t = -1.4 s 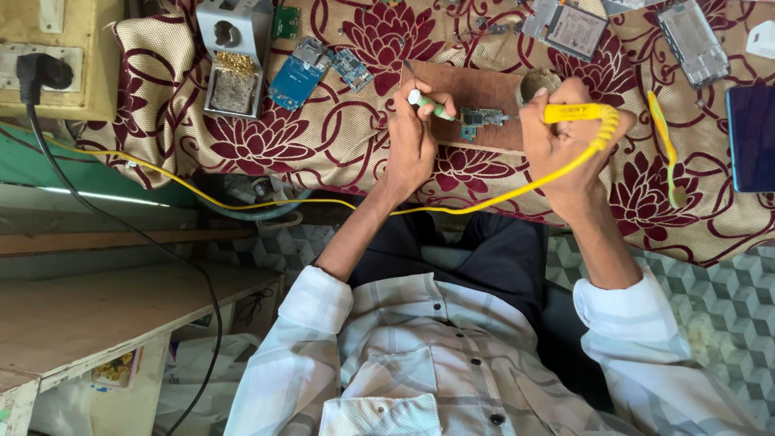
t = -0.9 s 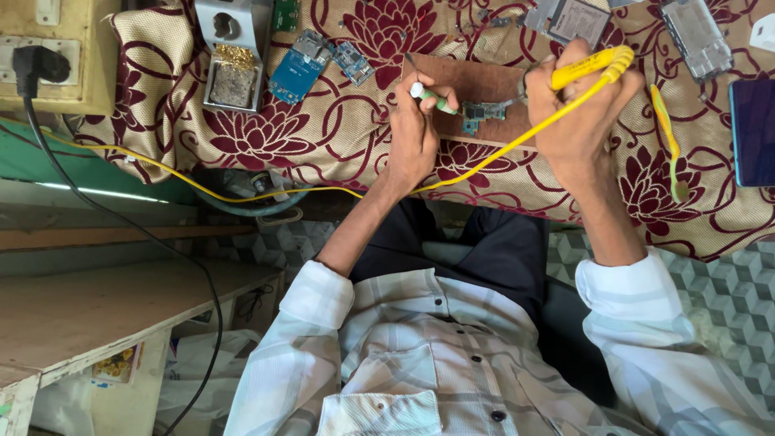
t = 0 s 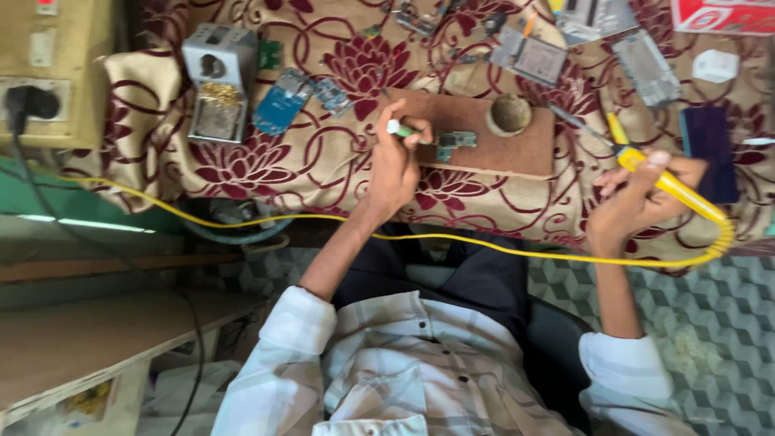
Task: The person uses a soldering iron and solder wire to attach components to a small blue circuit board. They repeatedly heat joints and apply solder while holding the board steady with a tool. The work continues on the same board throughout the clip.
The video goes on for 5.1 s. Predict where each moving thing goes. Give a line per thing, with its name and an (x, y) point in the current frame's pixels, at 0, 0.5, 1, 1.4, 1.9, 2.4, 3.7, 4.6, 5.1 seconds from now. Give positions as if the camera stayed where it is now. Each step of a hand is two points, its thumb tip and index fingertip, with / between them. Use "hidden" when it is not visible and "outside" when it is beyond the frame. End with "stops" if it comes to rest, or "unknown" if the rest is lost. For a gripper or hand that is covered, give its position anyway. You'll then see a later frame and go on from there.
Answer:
yellow soldering iron: (642, 166) (586, 148) (584, 156) (608, 158) (601, 154) (551, 185) (546, 186) (549, 185) (541, 176)
right hand: (660, 152)/(650, 160) (589, 135)/(592, 143) (589, 145)/(591, 156) (618, 146)/(614, 155) (602, 150)/(600, 148) (552, 185)/(552, 172) (548, 184)/(545, 173) (545, 180)/(547, 179) (534, 168)/(541, 175)

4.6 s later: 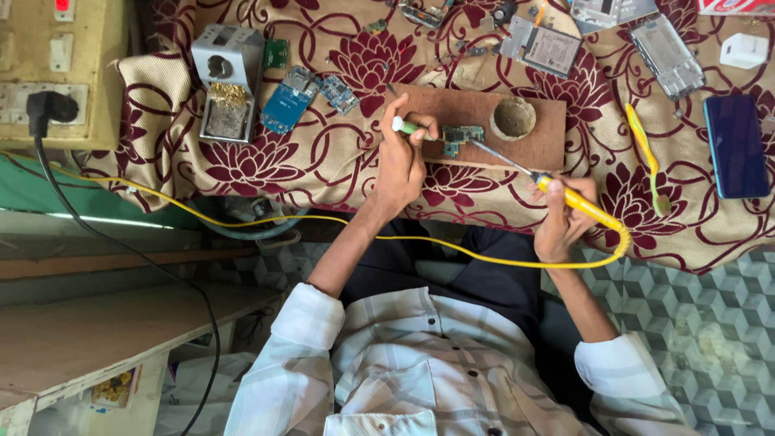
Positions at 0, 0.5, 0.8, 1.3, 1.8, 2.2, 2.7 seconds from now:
yellow soldering iron: (558, 190) (549, 181) (544, 171) (546, 160) (536, 116) (515, 130) (507, 149)
green screwdriver with white cap: (413, 130) (410, 129) (409, 126) (417, 124) (408, 121) (401, 109) (413, 107)
left hand: (415, 131)/(403, 96) (413, 128)/(398, 95) (413, 131)/(396, 92) (419, 129)/(403, 92) (417, 126)/(403, 91) (407, 110)/(391, 75) (411, 101)/(403, 68)
right hand: (553, 185)/(556, 184) (542, 173)/(550, 180) (538, 162)/(547, 170) (524, 149)/(533, 167) (508, 116)/(527, 137) (494, 116)/(519, 137) (494, 125)/(504, 135)

